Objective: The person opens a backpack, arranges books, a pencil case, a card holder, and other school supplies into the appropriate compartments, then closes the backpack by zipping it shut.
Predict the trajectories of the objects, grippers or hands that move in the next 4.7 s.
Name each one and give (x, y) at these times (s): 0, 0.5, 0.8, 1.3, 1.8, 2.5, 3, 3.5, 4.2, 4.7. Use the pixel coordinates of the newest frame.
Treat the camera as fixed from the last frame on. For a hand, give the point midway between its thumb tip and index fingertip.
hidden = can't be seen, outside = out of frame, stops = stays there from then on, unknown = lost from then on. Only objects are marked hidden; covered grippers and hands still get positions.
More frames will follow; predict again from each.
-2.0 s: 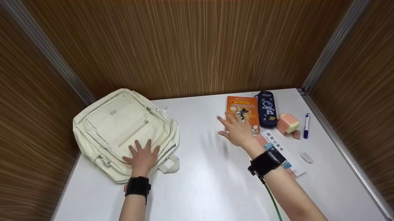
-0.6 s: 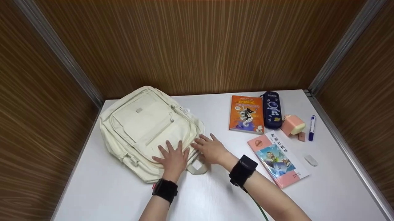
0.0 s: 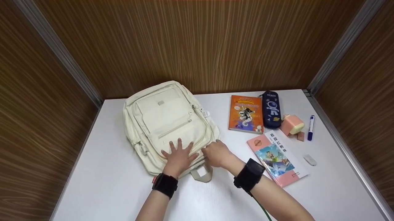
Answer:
cream backpack: (169, 127) (186, 127) (186, 128) (187, 127) (190, 127) stops
left hand: (199, 147) (203, 153) (188, 149) (186, 149) (187, 148) (191, 147) unknown
right hand: (208, 152) (213, 161) (212, 144) (211, 143) (214, 145) (237, 126) (230, 120) (230, 123) (230, 122) (235, 126)

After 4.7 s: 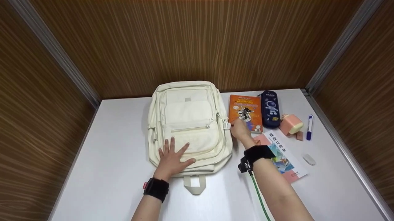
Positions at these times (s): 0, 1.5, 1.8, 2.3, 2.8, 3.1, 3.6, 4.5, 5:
right hand: (234, 126) (241, 150) (237, 154) (231, 153) (225, 157) (225, 155) (225, 153) (225, 151) (228, 152)

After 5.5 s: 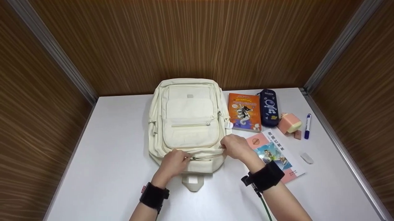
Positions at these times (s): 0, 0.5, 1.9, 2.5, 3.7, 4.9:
left hand: (194, 156) (193, 157) (174, 155) (174, 157) (161, 157) (153, 138)
right hand: (228, 151) (207, 153) (213, 151) (198, 151) (197, 152) (198, 154)

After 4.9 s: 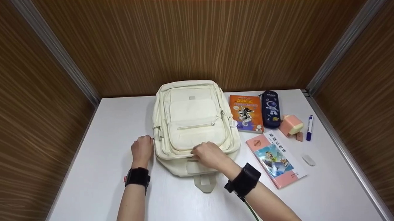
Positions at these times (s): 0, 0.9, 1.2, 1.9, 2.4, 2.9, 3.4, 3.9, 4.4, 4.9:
cream backpack: (195, 127) (195, 127) (195, 127) (195, 127) (195, 128) (195, 128) (194, 128) (192, 129) (189, 130) (186, 129)
pink and white book: (276, 159) (276, 159) (276, 159) (276, 159) (276, 159) (276, 159) (276, 159) (276, 159) (276, 159) (268, 161)
left hand: (154, 139) (154, 133) (156, 131) (193, 149) (192, 153) (188, 143) (185, 134) (181, 132) (175, 126) (168, 116)
right hand: (199, 155) (198, 157) (208, 158) (211, 154) (213, 149) (214, 133) (212, 125) (243, 121) (265, 141) (258, 141)

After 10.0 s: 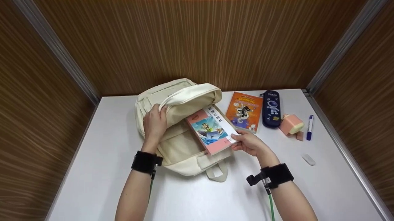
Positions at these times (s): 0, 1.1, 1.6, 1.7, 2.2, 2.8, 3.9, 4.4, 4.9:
pink and white book: (213, 129) (191, 126) stops
orange book: (244, 112) (244, 112) (244, 112) (244, 112) (244, 112) (244, 112) (247, 130) (248, 136) (248, 136)
right hand: (233, 133) (211, 125) (209, 123) (210, 122) (234, 118) (238, 125) (253, 150) (256, 148) (267, 140)

